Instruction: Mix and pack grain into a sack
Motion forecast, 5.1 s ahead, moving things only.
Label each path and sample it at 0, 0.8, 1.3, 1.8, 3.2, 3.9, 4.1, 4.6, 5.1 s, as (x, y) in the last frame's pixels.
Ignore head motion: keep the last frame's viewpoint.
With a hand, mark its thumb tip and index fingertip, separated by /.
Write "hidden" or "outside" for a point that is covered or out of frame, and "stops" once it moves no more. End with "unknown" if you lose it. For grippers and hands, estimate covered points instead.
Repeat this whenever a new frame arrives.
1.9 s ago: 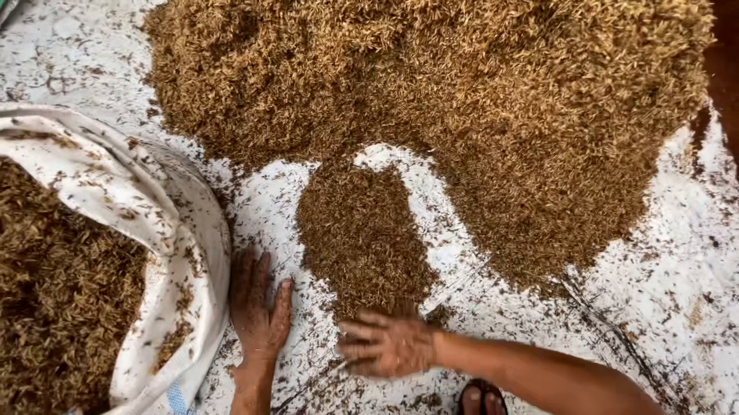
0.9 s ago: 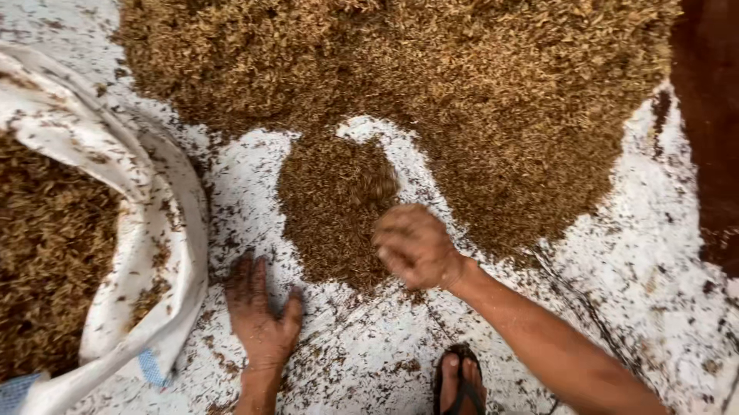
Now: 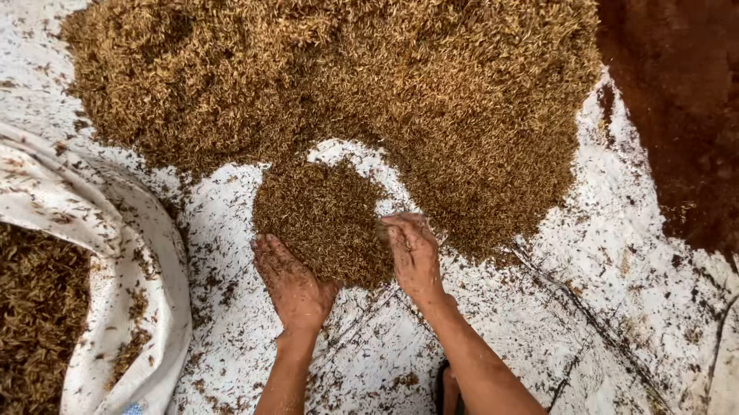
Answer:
heap of brown grain husks: (352, 104) (351, 54) (358, 59) (330, 9) (381, 68) (375, 60) (376, 58) (364, 56) (245, 30)
left hand: (338, 278)/(280, 238) (288, 195)/(265, 168) (320, 234)/(323, 225) (205, 175)/(177, 149) (288, 183)/(287, 168) (272, 276)/(236, 250) (282, 218)/(248, 189) (301, 258)/(303, 242) outside
right hand: (400, 229)/(389, 218) (359, 197)/(355, 171) (340, 241)/(346, 216) (253, 186)/(270, 132) (302, 191)/(294, 182) (316, 252)/(306, 224) (365, 218)/(373, 193) (321, 252)/(315, 236) outside

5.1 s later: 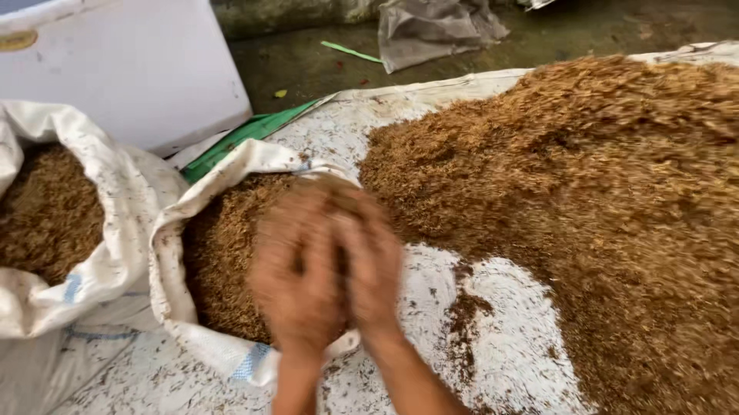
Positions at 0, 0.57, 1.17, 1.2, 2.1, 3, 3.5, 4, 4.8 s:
heap of brown grain husks: (577, 207) (628, 186) (599, 185) (600, 183) (574, 180) (586, 191) (524, 200) (551, 200) (590, 228)
left hand: (326, 226)/(318, 199) (393, 197)/(394, 173) (465, 178)/(418, 172) (470, 187)/(429, 178) (473, 231)/(448, 213) (465, 247)/(448, 231) (405, 248)/(376, 238) (402, 214)/(383, 199) (535, 254)/(492, 243)
right hand: (340, 222)/(327, 198) (435, 255)/(419, 237) (550, 263)/(596, 237) (542, 258)/(584, 230) (502, 272)/(496, 259) (516, 243)/(497, 224) (387, 217)/(384, 197) (459, 260)/(460, 248) (574, 312)/(583, 324)

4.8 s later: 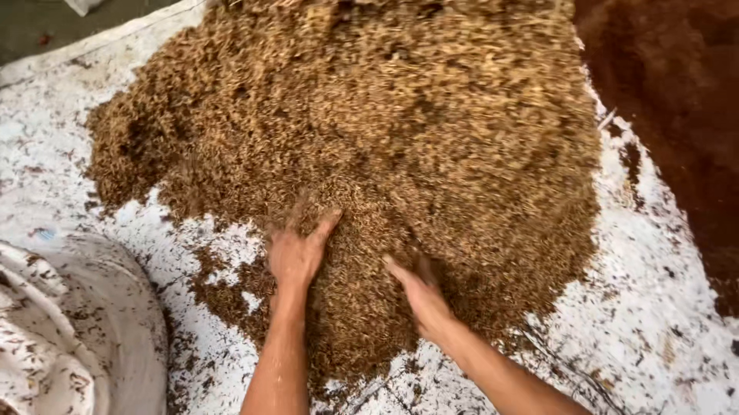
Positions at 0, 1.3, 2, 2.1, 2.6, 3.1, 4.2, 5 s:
heap of brown grain husks: (364, 167) (358, 187) (361, 168) (362, 170) (372, 173) (374, 176) (378, 171) (377, 169)
left hand: (328, 216)/(296, 211) (305, 328)/(258, 234) (303, 232)/(224, 231) (277, 175)/(244, 206) (290, 204)/(285, 199) (331, 191)/(290, 193) (289, 218)/(267, 202) (304, 342)/(283, 297)
right hand: (388, 261)/(413, 255) (398, 311)/(369, 193) (387, 296)/(417, 251) (379, 260)/(413, 246) (334, 270)/(381, 221) (349, 230)/(355, 229) (312, 286)/(336, 219) (405, 335)/(335, 278)

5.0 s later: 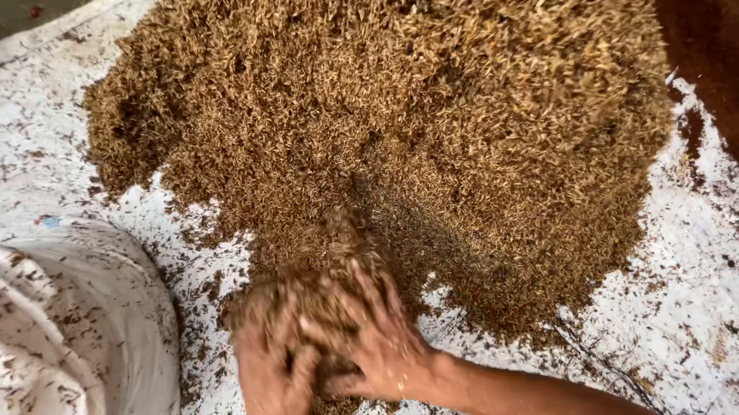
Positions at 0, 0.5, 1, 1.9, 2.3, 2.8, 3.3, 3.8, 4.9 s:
heap of brown grain husks: (393, 156) (392, 166) (400, 143) (393, 154) (398, 170) (390, 174) (382, 187) (389, 187) (394, 182)
left hand: (313, 350)/(290, 298) (299, 296)/(259, 252) (302, 173)/(276, 192) (343, 360)/(318, 311) (328, 298)/(299, 239) (348, 388)/(295, 377) outside/(231, 353) (352, 392)/(279, 353) (337, 374)/(340, 359)
right hand: (426, 367)/(344, 288) (361, 331)/(336, 267) (368, 195)/(369, 196) (447, 351)/(365, 290) (345, 317)/(331, 250) (389, 356)/(403, 306) (459, 380)/(461, 321) (394, 398)/(396, 365) (355, 372)/(348, 359)

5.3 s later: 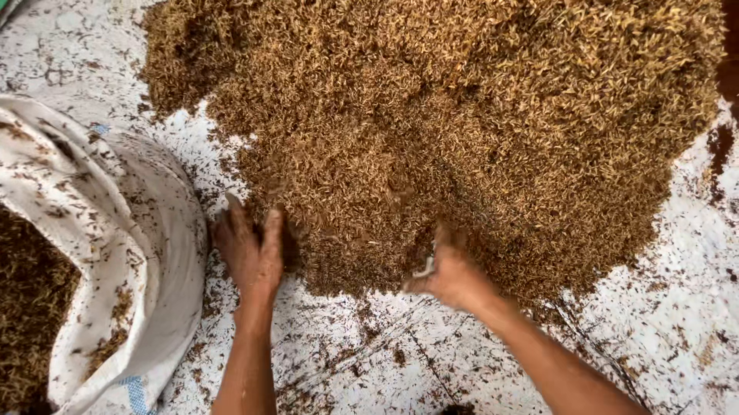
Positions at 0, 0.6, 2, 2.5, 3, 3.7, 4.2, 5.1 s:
heap of brown grain husks: (439, 133) (443, 127) (424, 106) (422, 89) (437, 84) (458, 121) (402, 101) (402, 101)
left hand: (287, 211)/(238, 196) (342, 180)/(271, 166) (264, 174)/(270, 180) (330, 163)/(306, 170) (360, 181)/(334, 189) outside outside outside
right hand: (404, 291)/(438, 219) (374, 255)/(392, 209) (392, 212)/(447, 194) (348, 173)/(399, 185) (353, 183)/(409, 191) unknown

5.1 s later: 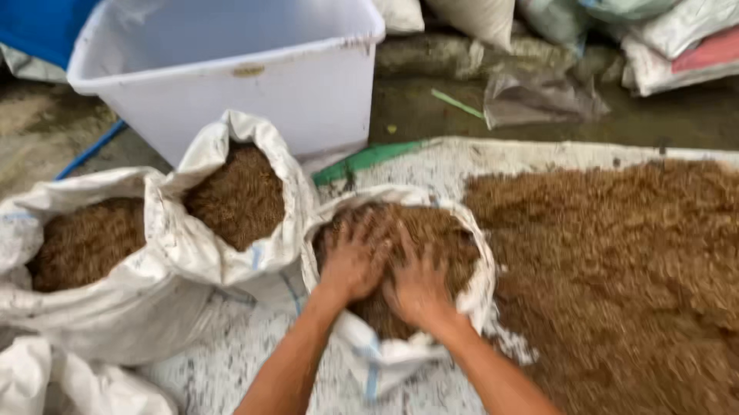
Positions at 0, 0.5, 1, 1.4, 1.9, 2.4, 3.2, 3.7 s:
white woven sack with blue stripe: (395, 282) (378, 285) (386, 274) (391, 280) (383, 279) (358, 271) stops
heap of brown grain husks: (618, 277) (618, 277) (618, 277) (618, 277) (618, 277) (618, 277) (683, 309) (693, 309)
left hand: (378, 258)/(384, 232) (348, 268)/(315, 246) (322, 277)/(298, 264) (350, 213)/(324, 232) (336, 197)/(325, 175) (623, 307)/(611, 303) (544, 378)/(509, 305) (600, 312)/(581, 295)
right hand: (383, 290)/(393, 269) (438, 264)/(446, 244) (494, 282)/(490, 267) (473, 255)/(495, 242) (486, 243)/(469, 236) (642, 381)/(644, 350) outside/(647, 395) (605, 336)/(620, 333)

